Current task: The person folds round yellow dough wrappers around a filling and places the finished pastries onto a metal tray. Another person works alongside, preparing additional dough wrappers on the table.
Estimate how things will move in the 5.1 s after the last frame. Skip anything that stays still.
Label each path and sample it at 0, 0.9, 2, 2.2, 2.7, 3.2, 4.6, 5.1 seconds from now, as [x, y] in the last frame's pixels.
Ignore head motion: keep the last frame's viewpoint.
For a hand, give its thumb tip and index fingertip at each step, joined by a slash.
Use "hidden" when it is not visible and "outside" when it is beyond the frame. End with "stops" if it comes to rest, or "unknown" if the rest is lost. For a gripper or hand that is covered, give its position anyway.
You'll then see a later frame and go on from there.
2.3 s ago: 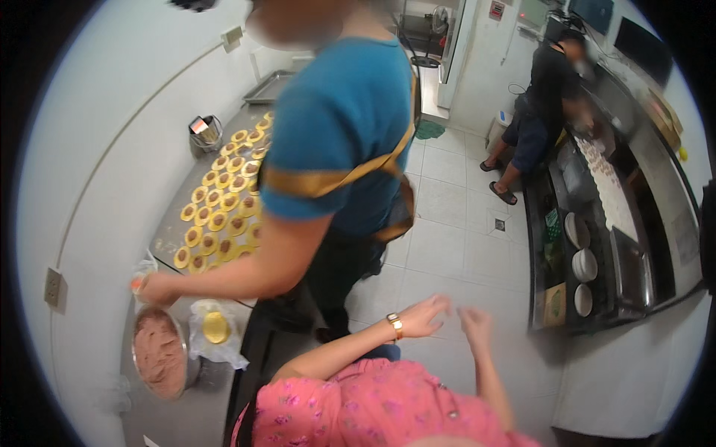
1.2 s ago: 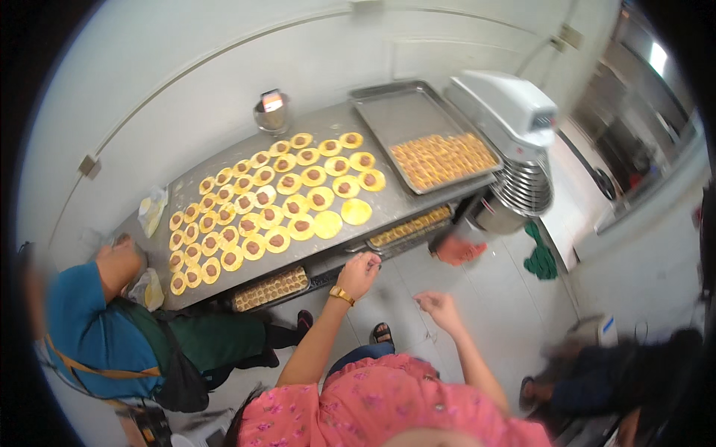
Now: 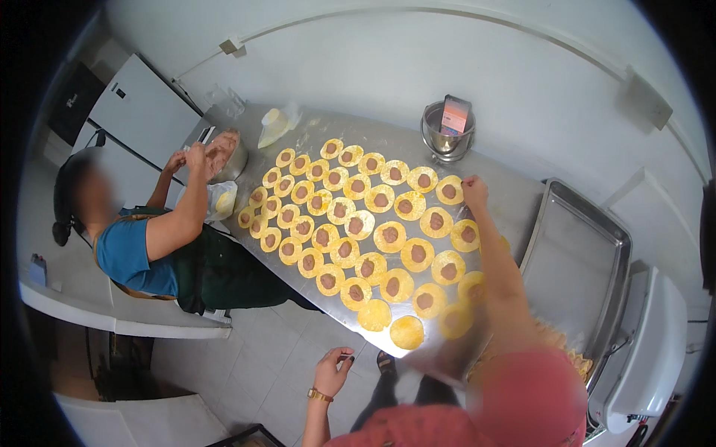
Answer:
round yellow wrapper with meat filling: [450, 190] [404, 317] [434, 365] stops
left hand: [350, 360]/[350, 352] [398, 321]/[407, 311] [428, 347]/[432, 341] [429, 352]/[429, 346] [421, 353]/[423, 350] [426, 356]/[431, 346] [428, 355]/[437, 344] [431, 353]/[438, 346]
right hand: [463, 182]/[464, 182] [444, 304]/[441, 293] [444, 358]/[448, 351] stops

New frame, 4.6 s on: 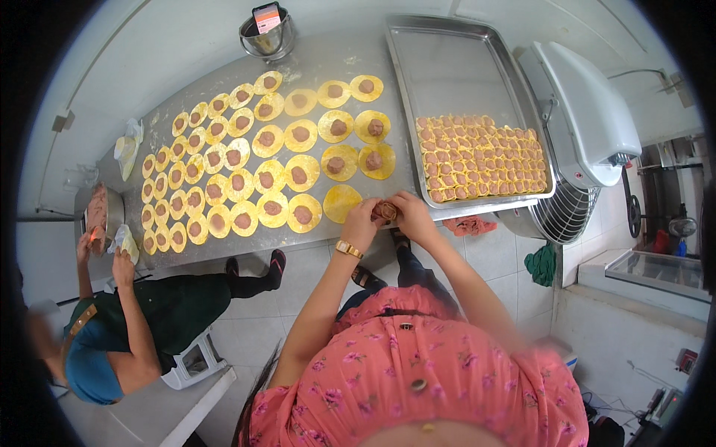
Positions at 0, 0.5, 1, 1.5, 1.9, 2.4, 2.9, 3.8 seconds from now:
round yellow wrapper with meat filling: [385, 211] [389, 209] [386, 206] [500, 118] [491, 121] [491, 121] [491, 123] hidden
left hand: [382, 220]/[381, 203] [382, 214]/[383, 203] [380, 212]/[378, 201] [390, 218]/[386, 205] [413, 220]/[401, 199] [416, 217]/[400, 198] [416, 216]/[403, 200] [293, 289]/[286, 280]
right hand: [396, 214]/[389, 199] [400, 214]/[393, 200] [396, 211]/[386, 197] [489, 126]/[490, 113] [491, 129]/[480, 121] [490, 128]/[476, 124] [494, 129]/[475, 123] [290, 78]/[292, 75]

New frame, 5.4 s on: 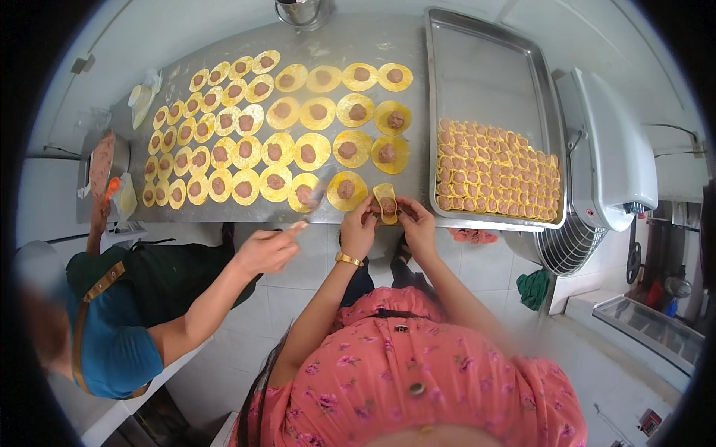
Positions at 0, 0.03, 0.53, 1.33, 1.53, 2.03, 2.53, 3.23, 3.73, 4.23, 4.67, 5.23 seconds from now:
round yellow wrapper with meat filling: [386, 205] [386, 204] [383, 192] [383, 203] [387, 206] [389, 203] [390, 202] [393, 198] [416, 183] [529, 130] [527, 134] [515, 135]
left hand: [371, 217]/[370, 199] [374, 216]/[373, 198] [374, 198]/[370, 194] [380, 214]/[378, 200] [379, 213]/[378, 197] [383, 211]/[381, 198] [386, 211]/[385, 197] [385, 205]/[387, 194] [374, 213]/[373, 201] [411, 203]/[417, 190] [512, 140]/[524, 141] [498, 142]/[506, 143]
right hand: [399, 213]/[396, 200] [399, 213]/[396, 200] [395, 204]/[396, 190] [398, 203]/[393, 190] [401, 206]/[395, 194] [401, 205]/[394, 193] [403, 205]/[396, 193] [403, 205]/[396, 190] [423, 191]/[419, 175] [529, 137]/[526, 125] [524, 137]/[519, 128] [515, 140]/[509, 130]

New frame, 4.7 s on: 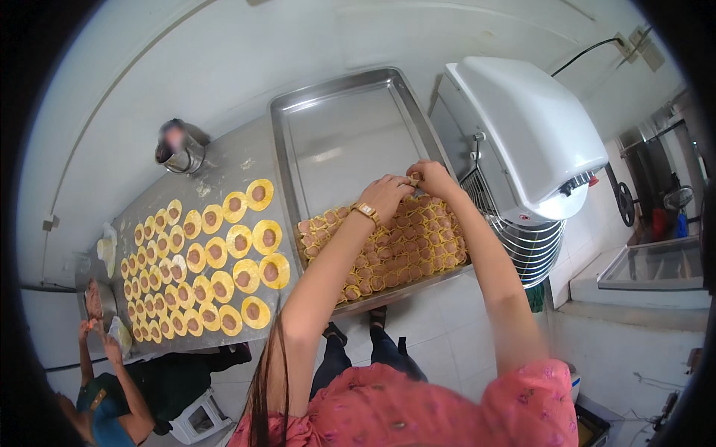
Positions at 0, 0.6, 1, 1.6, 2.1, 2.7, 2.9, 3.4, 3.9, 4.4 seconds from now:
round yellow wrapper with meat filling: [413, 180] [402, 187] [401, 191] [415, 190] [414, 187] hidden hidden hidden hidden hidden
round yellow wrapper with meat filling: [139, 234] [139, 234] [139, 234] [139, 234] [139, 234] [139, 234] [139, 234] [136, 235] [181, 269] [281, 326]
left hand: [394, 198]/[410, 191] [385, 205]/[398, 199] [378, 201]/[395, 193] [295, 254]/[308, 232] [250, 293]/[254, 274] [143, 246]/[144, 246] [146, 243]/[147, 244] [143, 232]/[147, 232] [191, 264]/[198, 258] [282, 322]/[289, 309]
right hand: [418, 180]/[409, 174] [406, 190]/[397, 183] [411, 202]/[401, 194] [423, 192]/[406, 186] [422, 188]/[409, 185] [422, 212]/[414, 202] [408, 254]/[399, 244] [338, 266]/[328, 252] [231, 276]/[231, 265] [311, 324]/[304, 309]

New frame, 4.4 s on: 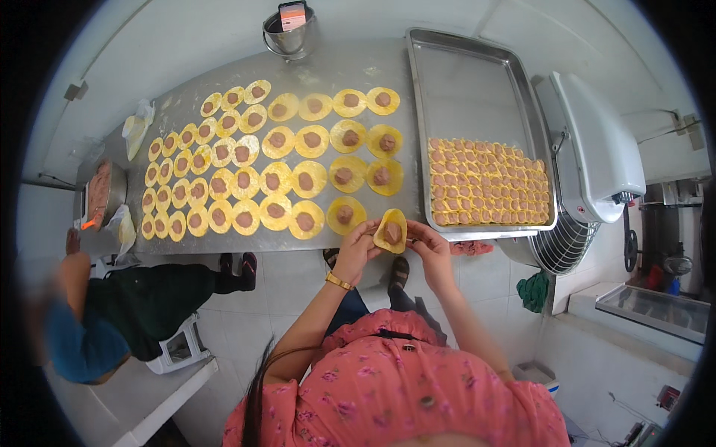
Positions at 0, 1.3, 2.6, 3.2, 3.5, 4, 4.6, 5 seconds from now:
round yellow wrapper with meat filling: [392, 231] [389, 228] [395, 230] [394, 225] [392, 227] [439, 200] [515, 151] [517, 152]
left hand: [372, 234]/[381, 223] [380, 234]/[380, 228] [389, 235]/[386, 226] [387, 231]/[385, 223] [386, 233]/[386, 222] [386, 236]/[380, 226] [401, 240]/[396, 231] [405, 239]/[398, 227]
right hand: [412, 239]/[406, 223] [405, 228]/[396, 215] [406, 231]/[397, 220] [405, 228]/[397, 218] [404, 232]/[395, 220] [440, 208]/[434, 191] [513, 156]/[505, 148] [514, 155]/[506, 150]

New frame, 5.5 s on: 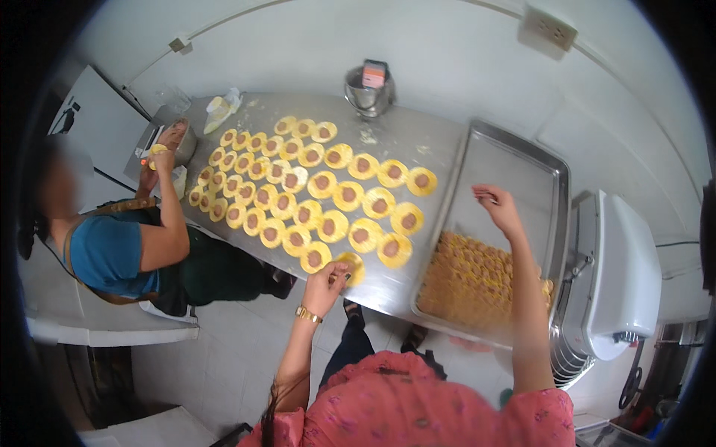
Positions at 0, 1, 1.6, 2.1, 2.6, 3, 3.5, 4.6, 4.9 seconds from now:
round yellow wrapper with meat filling: [324, 132] [336, 129] [366, 276] [378, 294] [377, 294] [375, 283] [375, 290] [379, 287] [382, 290]
left hand: [344, 278]/[343, 271] [274, 281]/[277, 275] [355, 269]/[361, 266] [365, 292]/[370, 280] [371, 294]/[372, 288] [366, 291]/[364, 277] [372, 296]/[370, 291] [379, 296]/[379, 282] [380, 298]/[382, 285]
right hand: [481, 200]/[473, 189] [354, 130]/[356, 130] [387, 269]/[386, 265] [396, 304]/[397, 290] [390, 300]/[391, 289] [388, 296]/[392, 283] [388, 297]/[384, 282] [393, 297]/[391, 283] [393, 296]/[393, 283]

